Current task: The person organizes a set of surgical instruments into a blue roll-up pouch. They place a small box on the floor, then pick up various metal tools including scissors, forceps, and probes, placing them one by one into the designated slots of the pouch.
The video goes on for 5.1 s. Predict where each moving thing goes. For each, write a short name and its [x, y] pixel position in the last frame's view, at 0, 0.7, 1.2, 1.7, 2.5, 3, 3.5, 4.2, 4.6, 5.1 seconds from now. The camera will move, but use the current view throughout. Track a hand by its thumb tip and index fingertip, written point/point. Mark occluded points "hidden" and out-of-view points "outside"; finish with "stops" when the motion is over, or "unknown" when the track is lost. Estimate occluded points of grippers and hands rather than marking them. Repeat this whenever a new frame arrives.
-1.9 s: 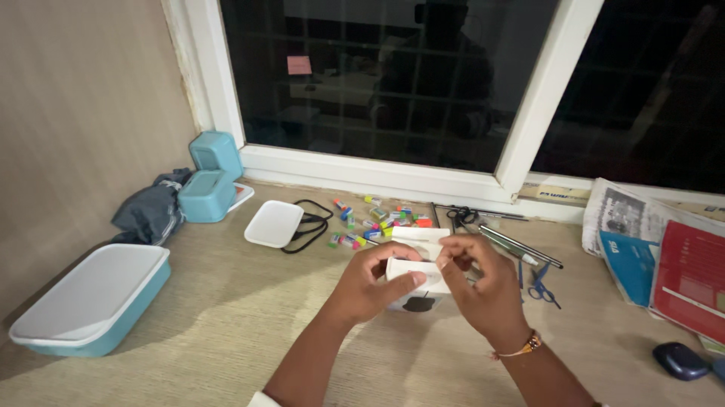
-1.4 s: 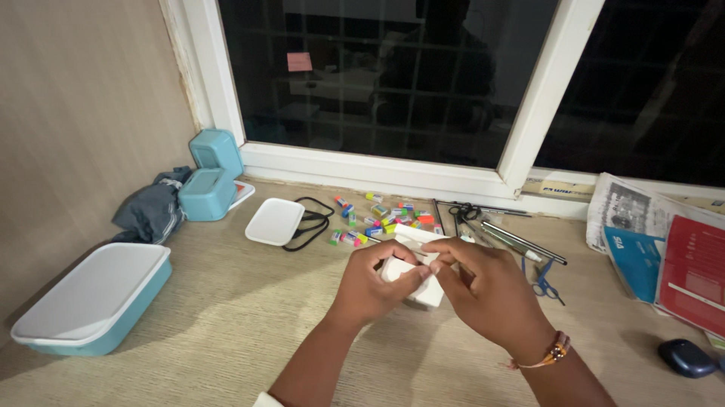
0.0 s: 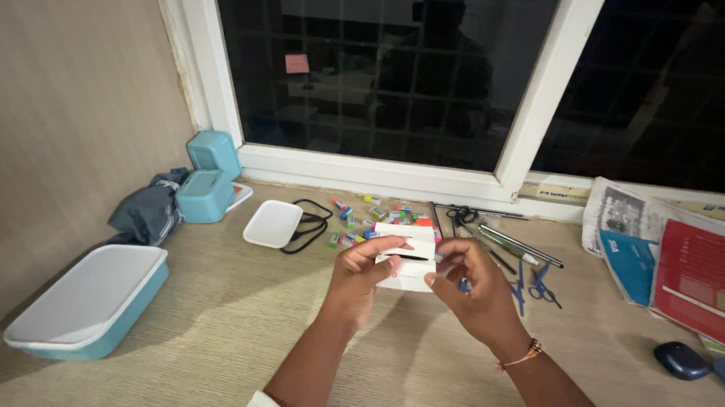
white computer mouse box: [406, 262] [403, 264] [404, 263] [409, 268] [407, 269] [414, 292] stops
left hand: [400, 263]/[404, 244] [396, 262]/[400, 246] [389, 276]/[402, 246] [400, 276]/[409, 252] [395, 261]/[391, 258] [406, 261]/[406, 236] [404, 261]/[406, 248] [405, 261]/[408, 239] [402, 259]/[406, 235] [393, 249]/[405, 252]
right hand: [427, 278]/[439, 253] [426, 276]/[437, 266] [428, 271]/[435, 262] [427, 269]/[435, 265] [402, 292]/[422, 261] [421, 273]/[431, 253] [424, 267]/[428, 247] [443, 267]/[431, 246] [423, 274]/[429, 249] [426, 269]/[426, 251]

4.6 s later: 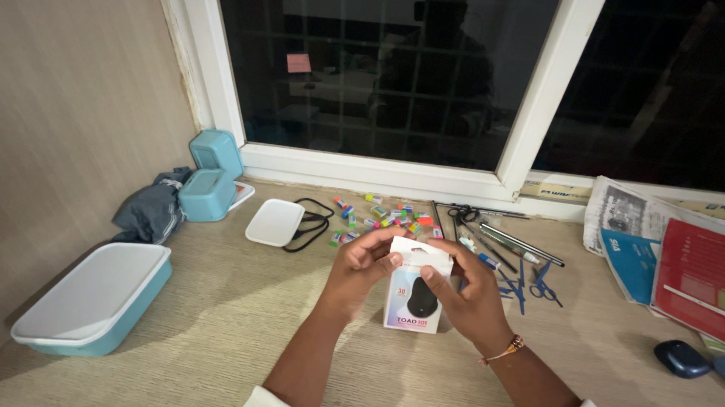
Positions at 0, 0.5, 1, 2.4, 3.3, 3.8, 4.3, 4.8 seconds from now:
white computer mouse box: [416, 287] [414, 292] [415, 287] [206, 221] [225, 234] stops
left hand: [402, 257]/[405, 232] [393, 246]/[405, 249] [399, 260]/[403, 244] [220, 249]/[204, 210] [263, 253]/[269, 235] [377, 246]/[388, 234] [366, 237]/[372, 233] [390, 250]/[399, 247]
right hand: [422, 271]/[428, 247] [425, 266]/[426, 248] [428, 261]/[422, 245] [494, 246]/[492, 236] [597, 247]/[581, 261] [539, 253]/[534, 272] [570, 248]/[564, 268] [566, 250]/[558, 273]

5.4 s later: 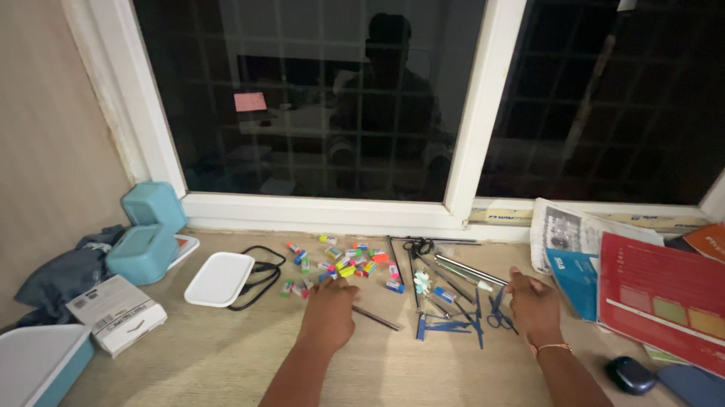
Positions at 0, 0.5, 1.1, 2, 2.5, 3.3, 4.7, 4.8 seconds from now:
blue roll-up tool pouch: [694, 387] [694, 387] [694, 387] outside outside outside [404, 393] [400, 395]
long dark pencil: [367, 314] [371, 300] stops
left hand: [344, 312]/[358, 300] [348, 312]/[363, 299] [354, 300]/[357, 286] [354, 292]/[354, 282] [352, 292]/[353, 280] [370, 305]/[372, 296] [388, 301]/[383, 313] [378, 292]/[382, 306]
right hand: [514, 270]/[507, 294] [507, 272]/[502, 294] [526, 289]/[522, 291] outside outside [414, 400]/[433, 395] [390, 370]/[394, 354] [389, 362]/[395, 343]

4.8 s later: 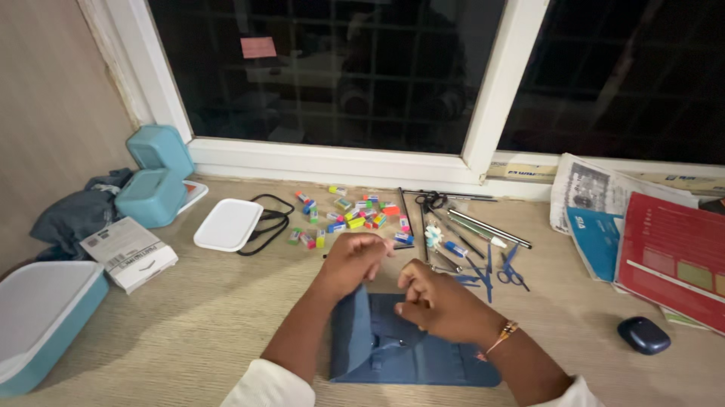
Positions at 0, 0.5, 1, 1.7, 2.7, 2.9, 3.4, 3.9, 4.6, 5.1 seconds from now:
blue nail clipper: [429, 282] [429, 282] [429, 282] [431, 280] [404, 297] [404, 295] [398, 301] [411, 298] stops
left hand: [388, 243]/[392, 257] [361, 277]/[347, 285] [381, 266]/[375, 267] [380, 281]/[379, 286] [377, 299]/[384, 291] [375, 302]/[383, 290] [385, 300]/[384, 296] [388, 308]/[385, 300] [369, 299]/[376, 288] [369, 299]/[376, 288]
right hand: [396, 312]/[404, 294] [405, 299]/[413, 299] [465, 259]/[458, 256] [440, 283]/[431, 276] [409, 302]/[406, 292] [409, 299]/[410, 294] [408, 310]/[410, 300] [408, 292]/[418, 287] [412, 304]/[412, 293] [411, 307]/[414, 297]

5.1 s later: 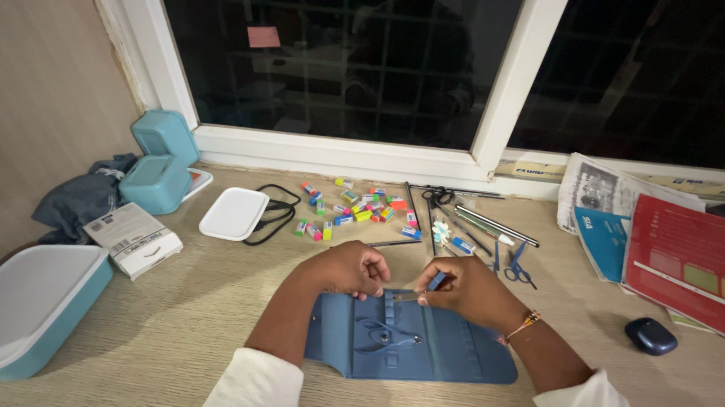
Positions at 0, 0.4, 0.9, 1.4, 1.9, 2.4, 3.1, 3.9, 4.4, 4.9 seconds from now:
blue nail clipper: [416, 293] [413, 290] [408, 295] [404, 292] [400, 292] [400, 293] [387, 291] stops
right hand: [421, 302]/[423, 293] [412, 303]/[407, 272] [419, 303]/[415, 289] [409, 299]/[408, 272] [407, 297]/[405, 279] [408, 295]/[402, 285] [396, 295]/[403, 287] [392, 301]/[398, 294] stops

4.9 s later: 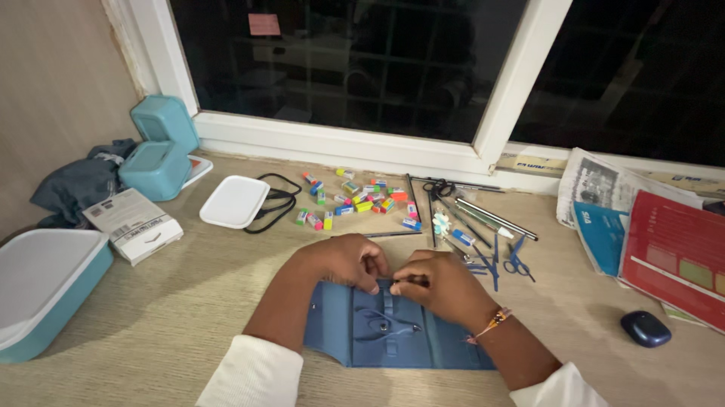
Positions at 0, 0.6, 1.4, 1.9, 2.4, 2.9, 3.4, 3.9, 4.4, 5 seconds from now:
blue and steel nail clipper: hidden [455, 246] [428, 294] [424, 298] [430, 297] [424, 293] [426, 292] [421, 285] [423, 279] [433, 290]
left hand: [373, 295]/[382, 277] [380, 277]/[378, 278] [377, 277]/[377, 277] [380, 277]/[378, 278] [380, 280]/[377, 278] [381, 280]/[378, 280] [382, 281]/[379, 278] [410, 305]/[402, 288] [413, 314]/[405, 293] [414, 316]/[408, 288]
right hand: [395, 287]/[398, 280] [466, 247]/[467, 245] [429, 302]/[434, 295] [446, 278]/[455, 278] [438, 312]/[455, 307] [431, 297]/[434, 272] [432, 305]/[435, 285] [428, 301]/[417, 253] [428, 286]/[417, 269] [439, 279]/[453, 291]

